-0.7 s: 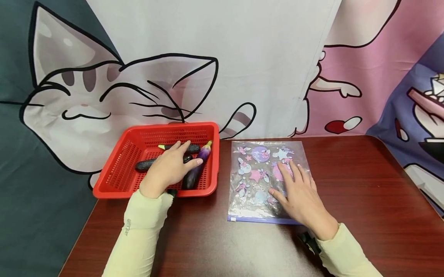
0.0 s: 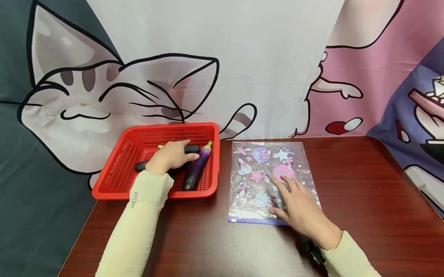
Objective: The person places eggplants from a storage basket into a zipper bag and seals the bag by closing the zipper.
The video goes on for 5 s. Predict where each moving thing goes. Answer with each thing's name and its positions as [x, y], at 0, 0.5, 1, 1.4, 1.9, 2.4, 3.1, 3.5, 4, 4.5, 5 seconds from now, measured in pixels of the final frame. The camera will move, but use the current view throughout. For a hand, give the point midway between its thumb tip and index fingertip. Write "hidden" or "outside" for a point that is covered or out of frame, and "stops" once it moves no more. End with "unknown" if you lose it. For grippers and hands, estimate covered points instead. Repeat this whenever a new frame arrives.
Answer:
purple eggplant with yellow-green stem: [196, 168] [196, 168] [196, 168] [196, 168] [202, 165] [197, 163] [194, 161] [191, 156] [191, 155] [196, 154] [204, 159]
left hand: [192, 148] [192, 157] [193, 163] [194, 169] [195, 176] [189, 172] [187, 167] [184, 162] [184, 157] [184, 159] [186, 166]
right hand: [270, 194] [267, 209] [269, 220] [271, 223] [273, 221] [274, 217] [276, 212] [274, 212] [274, 212] [275, 212] [276, 210]

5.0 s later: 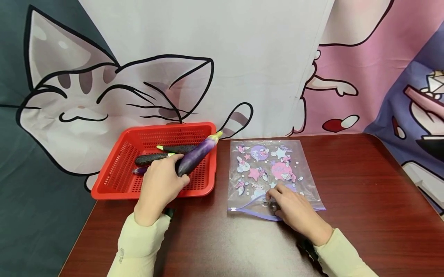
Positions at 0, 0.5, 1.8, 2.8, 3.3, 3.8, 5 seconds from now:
purple eggplant with yellow-green stem: [194, 158] [203, 173] [234, 208] [240, 215] [243, 214] [249, 212] [262, 204]
left hand: [182, 166] [191, 182] [218, 217] [222, 225] [229, 226] [236, 226] [248, 218]
right hand: [273, 207] [272, 206] [272, 203] [272, 197] stops

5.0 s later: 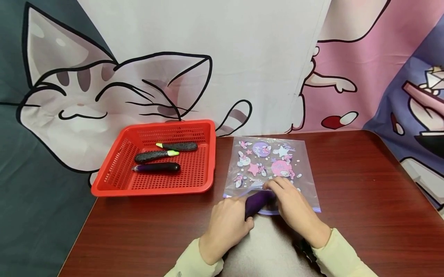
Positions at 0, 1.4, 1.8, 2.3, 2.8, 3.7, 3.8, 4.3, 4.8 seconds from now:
purple eggplant with yellow-green stem: [261, 200] [274, 194] [278, 191] [280, 188] [281, 184] [282, 179] stops
left hand: [247, 215] [266, 205] [267, 201] [267, 200] [267, 202] [267, 195] [266, 195] [261, 206] [247, 190]

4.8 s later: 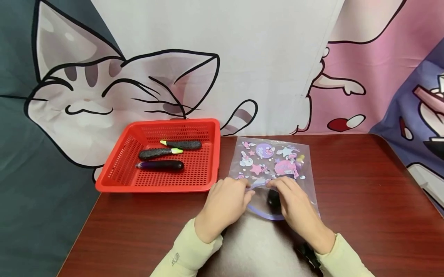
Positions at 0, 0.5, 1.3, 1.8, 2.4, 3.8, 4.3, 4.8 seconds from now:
left hand: [252, 191] [229, 172] [196, 149] [179, 139] [168, 140] [149, 163] [149, 167] unknown

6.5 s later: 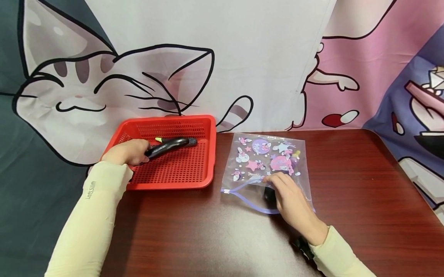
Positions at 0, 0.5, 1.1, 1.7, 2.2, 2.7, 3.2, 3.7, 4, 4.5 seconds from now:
dark glossy eggplant: hidden [166, 143] [173, 148] [183, 154] [193, 161] [207, 173] [217, 185] [226, 196] [229, 198] [236, 199]

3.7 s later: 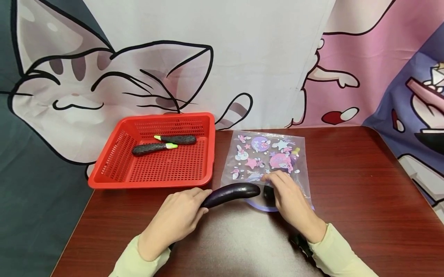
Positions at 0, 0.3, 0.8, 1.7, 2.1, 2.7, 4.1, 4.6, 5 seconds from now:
dark glossy eggplant: [225, 194] [228, 196] [235, 197] [247, 194] [252, 190] [257, 186] [268, 180] [270, 176] [271, 175]
left hand: [208, 201] [212, 206] [216, 216] [229, 217] [235, 213] [242, 208] [256, 195] stops

